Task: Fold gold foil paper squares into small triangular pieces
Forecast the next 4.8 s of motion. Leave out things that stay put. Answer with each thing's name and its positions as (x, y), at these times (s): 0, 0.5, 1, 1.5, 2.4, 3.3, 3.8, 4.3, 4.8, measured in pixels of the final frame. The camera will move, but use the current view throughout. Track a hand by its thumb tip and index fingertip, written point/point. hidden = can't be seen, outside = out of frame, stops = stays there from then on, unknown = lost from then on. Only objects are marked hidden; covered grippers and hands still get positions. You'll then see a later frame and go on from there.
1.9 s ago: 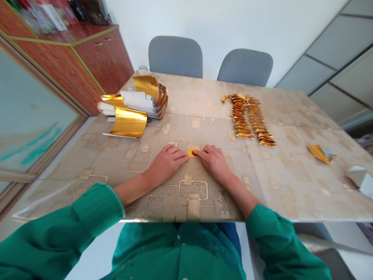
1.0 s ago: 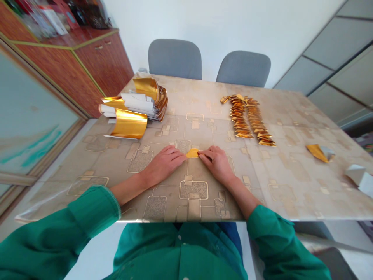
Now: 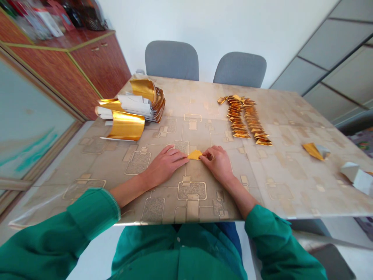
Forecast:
left hand: (180, 163)/(189, 161) (186, 159)/(192, 158) (190, 154)/(193, 153) (189, 155)/(196, 154) (189, 158)/(194, 154) (189, 162)/(192, 155) (187, 152)/(188, 153) (188, 154)/(188, 149) (187, 149)/(186, 151)
right hand: (202, 156)/(204, 159) (201, 156)/(200, 158) (203, 157)/(202, 158) (203, 157)/(199, 154) (205, 159)/(202, 155) (213, 160)/(206, 165) (194, 149)/(190, 149) (193, 154)/(189, 150) (197, 151)/(192, 144)

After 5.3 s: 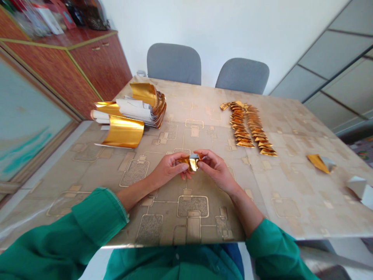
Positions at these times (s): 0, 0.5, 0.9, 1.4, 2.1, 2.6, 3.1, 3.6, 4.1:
right hand: (199, 163)/(195, 154) (198, 164)/(197, 164) (202, 160)/(199, 161) (199, 161)/(201, 162) (198, 165)/(199, 165) (198, 163)/(200, 161) (202, 159)/(203, 162) (201, 156)/(201, 159) (200, 160)/(200, 157)

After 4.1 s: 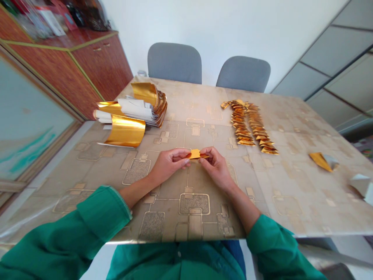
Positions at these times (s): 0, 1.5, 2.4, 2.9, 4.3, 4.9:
small folded gold foil piece: (195, 154) (193, 156) (193, 155) (192, 156) (197, 152) (258, 148)
right hand: (200, 158)/(201, 155) (197, 161)/(196, 159) (198, 159)/(196, 157) (201, 160)/(199, 158) (205, 155)/(203, 154) (255, 150)/(255, 151)

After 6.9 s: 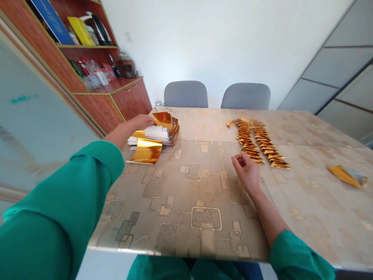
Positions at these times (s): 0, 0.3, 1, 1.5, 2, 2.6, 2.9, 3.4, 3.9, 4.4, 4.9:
gold foil sheet with white back: (163, 119) (163, 119) (159, 117) (212, 181) (208, 184) (208, 180) (207, 176) stops
left hand: (154, 119)/(155, 123) (153, 123)/(151, 127) (154, 118)/(154, 116) (200, 168)/(198, 169) (201, 179)/(207, 178) (206, 196)/(206, 184) (193, 173)/(200, 169) (211, 200)/(212, 179) (211, 206)/(211, 179) stops
right hand: (233, 157)/(235, 162) (238, 157)/(240, 163) (235, 159)/(237, 164) (231, 163)/(221, 160) (219, 180)/(215, 173) (215, 186)/(213, 188) (214, 177)/(220, 185) (214, 176)/(217, 177) (215, 176)/(216, 167) (216, 175)/(219, 169) (214, 173)/(218, 177)

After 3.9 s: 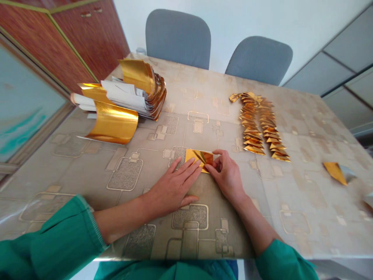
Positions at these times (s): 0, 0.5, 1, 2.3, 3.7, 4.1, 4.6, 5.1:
left hand: (199, 199)/(203, 169) (199, 201)/(203, 172) (199, 202)/(203, 172) (199, 202)/(205, 177) (183, 194)/(193, 174) (194, 180)/(197, 176) (191, 178)/(197, 175) (195, 176)/(195, 173)
right hand: (208, 164)/(211, 155) (209, 164)/(213, 156) (208, 161)/(212, 166) (211, 155)/(214, 160) (209, 185)/(206, 176) (206, 178)/(205, 178) (214, 182)/(211, 180) (199, 178)/(203, 173)

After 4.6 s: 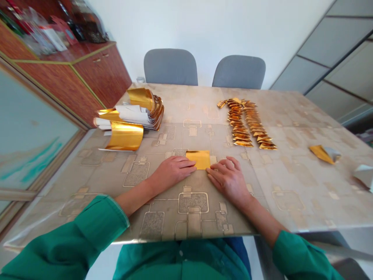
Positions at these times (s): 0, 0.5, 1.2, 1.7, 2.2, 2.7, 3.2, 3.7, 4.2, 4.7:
left hand: (190, 172)/(196, 170) (193, 170)/(194, 169) (193, 169)/(193, 168) (191, 163)/(193, 156) (191, 165)/(193, 156) (202, 190)/(200, 166) (201, 190)/(200, 167) (201, 189)/(200, 167) (191, 185)/(192, 168) (195, 180)/(195, 167)
right hand: (210, 173)/(207, 173) (198, 172)/(201, 168) (206, 167)/(205, 170) (204, 160)/(204, 162) (204, 161)/(205, 162) (205, 158)/(206, 161) (205, 157)/(207, 161) (204, 167)/(202, 166) (205, 171)/(202, 167) (205, 172)/(202, 168)

